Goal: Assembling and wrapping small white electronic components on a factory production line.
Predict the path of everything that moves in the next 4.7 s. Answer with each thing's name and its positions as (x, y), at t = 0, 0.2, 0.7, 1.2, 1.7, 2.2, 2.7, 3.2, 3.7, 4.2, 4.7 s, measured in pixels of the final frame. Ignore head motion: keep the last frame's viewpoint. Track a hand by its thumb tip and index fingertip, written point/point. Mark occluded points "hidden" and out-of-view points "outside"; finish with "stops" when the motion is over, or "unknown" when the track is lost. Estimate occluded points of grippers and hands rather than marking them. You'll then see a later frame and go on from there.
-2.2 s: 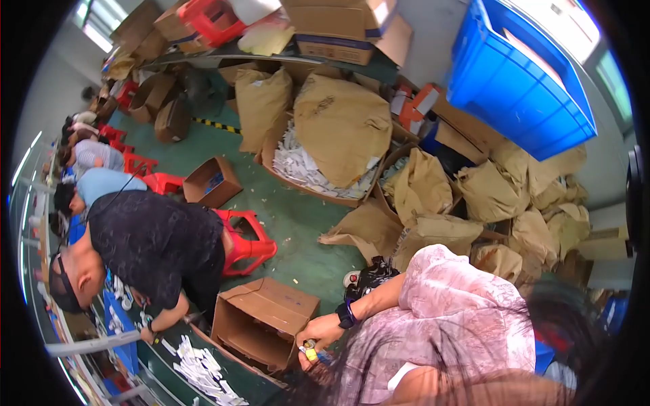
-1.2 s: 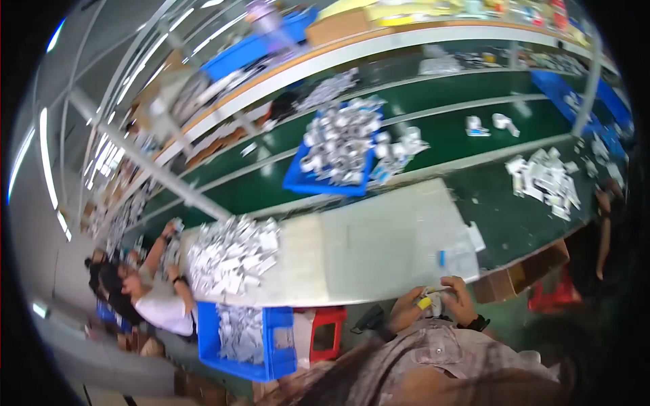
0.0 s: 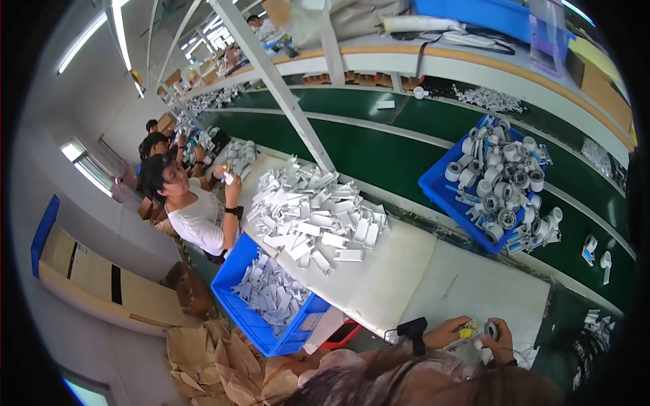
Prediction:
white mini fan assembly with blue battery: (481, 331) (474, 322) (440, 291) (441, 288) (418, 276) (395, 199) (390, 176) (377, 167) stops
white mini fan assembly with blue battery: hidden hidden hidden hidden hidden hidden hidden (516, 241) (514, 244) (521, 255) (451, 332)
left hand: (467, 334)/(474, 328) (462, 325)/(468, 320) (432, 294)/(439, 290) (428, 292)/(433, 291) (417, 272)/(426, 274) (390, 204)/(397, 203) (385, 175)/(387, 176) (390, 207)/(392, 203) (398, 319)/(404, 318) (421, 323)/(426, 318) (452, 336)/(458, 329)
right hand: (481, 339)/(488, 324) (476, 334)/(490, 309) (448, 298)/(456, 273) (460, 265)/(455, 271) (459, 264)/(458, 273) (451, 264)/(449, 272) (445, 263)/(442, 273) (444, 272)/(442, 275) (517, 243)/(515, 239) (511, 265)/(512, 267) (454, 329)/(456, 326)

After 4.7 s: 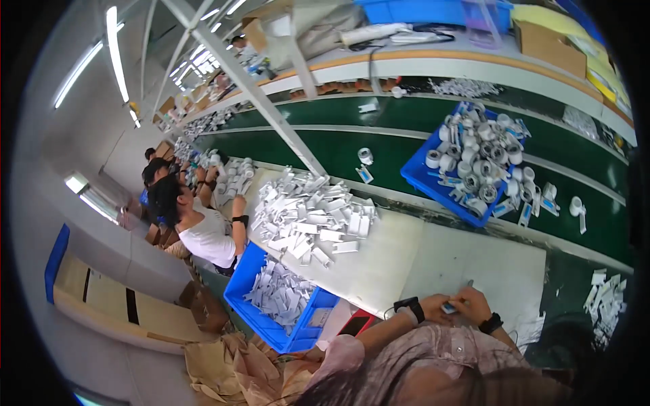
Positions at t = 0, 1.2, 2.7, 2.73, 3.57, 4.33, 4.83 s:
white mini fan assembly with blue battery: (450, 308) (451, 307) (452, 289) (451, 289) (452, 286) (455, 282) (453, 275)
left hand: (453, 313)/(459, 305) (444, 302)/(443, 293) (443, 302)/(456, 285) (443, 302)/(456, 285) (448, 295)/(456, 282) (450, 295)/(459, 281) (448, 289)/(454, 284)
right hand: (452, 304)/(454, 301) (461, 308)/(461, 305) (459, 298)/(459, 293) (459, 298)/(459, 293) (457, 297)/(460, 291) (458, 295)/(461, 289) (454, 293)/(456, 286)

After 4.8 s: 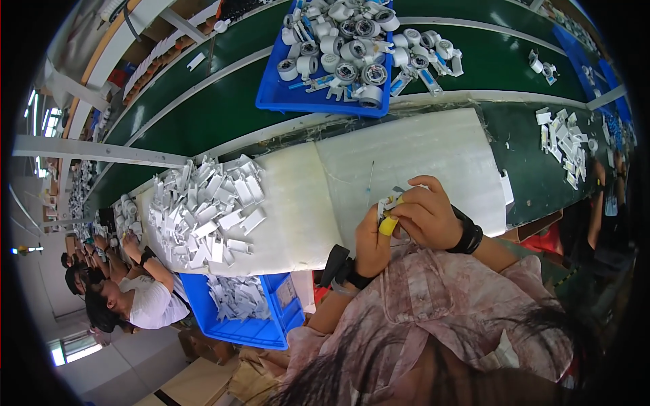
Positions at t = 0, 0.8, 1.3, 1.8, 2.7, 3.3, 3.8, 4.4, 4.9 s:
white mini fan assembly with blue battery: (391, 211) (390, 216) (358, 192) (213, 114) stops
white mini fan assembly with blue battery: (425, 74) (425, 74) (425, 74) (422, 73) (419, 194) (413, 211) (417, 216) (411, 209) (408, 209)
small gray pry tool: (398, 190) hidden hidden hidden hidden hidden hidden hidden (418, 185)
left hand: (391, 215)/(393, 204) (396, 222)/(396, 198) (340, 184)/(348, 173) (243, 139)/(232, 137) (417, 209)/(416, 178) (399, 197)/(389, 174) (395, 212)/(401, 204) (391, 211)/(398, 191) (395, 218)/(403, 194)
right hand: (400, 216)/(400, 211) (405, 219)/(402, 215) (391, 193)/(388, 187) (444, 96)/(440, 86) (416, 203)/(418, 211) (420, 222)/(411, 218) (408, 233)/(411, 223) (418, 222)/(414, 211) (418, 213)/(418, 206)

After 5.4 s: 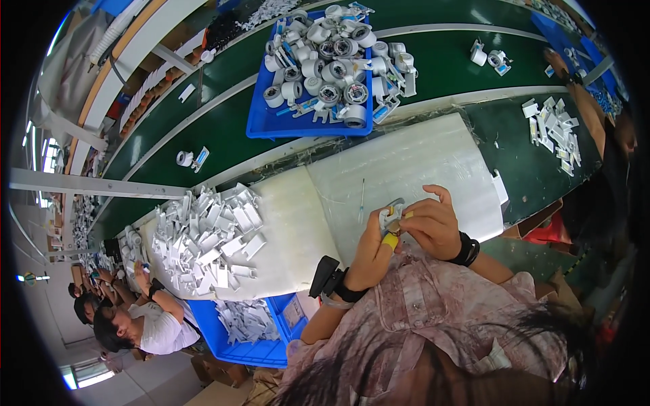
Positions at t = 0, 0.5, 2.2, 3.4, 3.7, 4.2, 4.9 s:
white mini fan assembly with blue battery: (391, 223) (392, 224) (329, 200) (204, 141) stops
white mini fan assembly with blue battery: (407, 73) (407, 73) (407, 73) (397, 210) (390, 208) (384, 225) (370, 229)
left hand: (389, 236)/(393, 210) (391, 236)/(393, 210) (303, 193)/(312, 187) (398, 223)/(389, 198) (384, 218)/(377, 204) (360, 214)/(364, 209) (362, 219)/(374, 212)
right hand: (408, 226)/(406, 224) (408, 227)/(406, 224) (399, 191)/(395, 181) (394, 218)/(394, 210) (392, 226)/(385, 213) (397, 236)/(395, 224) (398, 238)/(397, 230)

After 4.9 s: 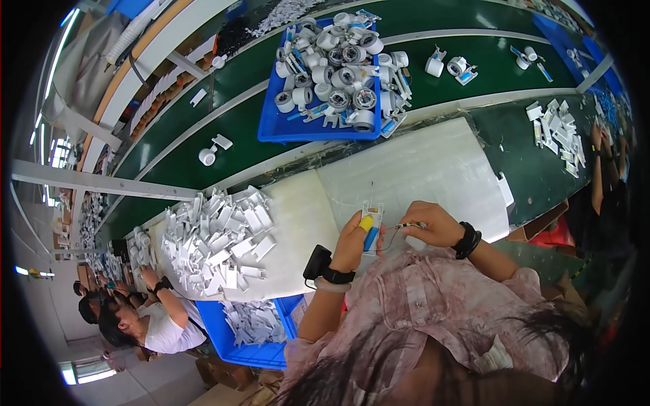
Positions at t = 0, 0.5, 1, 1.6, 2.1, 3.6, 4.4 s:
white mini fan assembly with blue battery: (378, 228) (376, 222) (378, 222) (391, 220) (393, 221) (393, 219) (272, 193)
left hand: (370, 221)/(381, 214) (379, 226)/(377, 208) (380, 227)/(378, 209) (391, 236)/(393, 213) (394, 235)/(395, 216) (395, 230)/(397, 221) (261, 197)/(264, 188)
right hand: (405, 238)/(404, 231) (408, 230)/(404, 222) (411, 223)/(406, 216) (403, 228)/(403, 223) (406, 228)/(405, 224) (402, 228)/(402, 222) (425, 136)/(421, 130)

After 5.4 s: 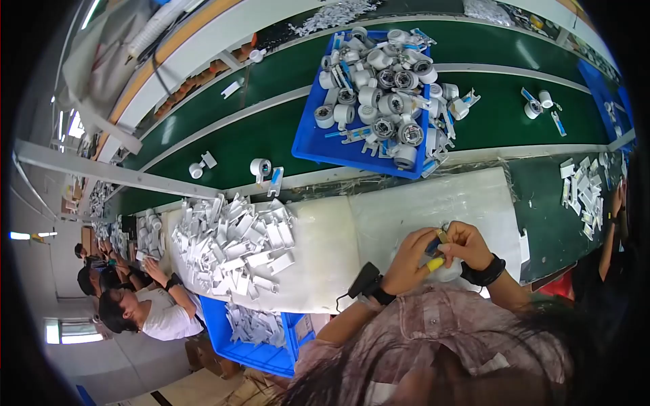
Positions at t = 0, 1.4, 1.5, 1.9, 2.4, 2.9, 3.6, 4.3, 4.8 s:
white mini fan assembly with blue battery: (267, 176) (297, 197) (304, 201) (362, 234) stops
white mini fan assembly with blue battery: (440, 256) (401, 267) (400, 265) (401, 268) (424, 305) (443, 312) (479, 310) (472, 309) (469, 306)
left hand: (437, 262)/(434, 228) (289, 202)/(287, 195) (298, 210)/(296, 202) (408, 283)/(403, 234) (418, 286)/(415, 255) (426, 273)/(435, 260) (450, 291)/(455, 269) (442, 293)/(452, 269) (444, 291)/(447, 268)
right hand: (444, 246)/(452, 244) (430, 273)/(431, 268) (430, 271)/(431, 266) (421, 274)/(421, 263) (435, 295)/(432, 286) (452, 279)/(456, 275) (459, 286)/(465, 281) stops

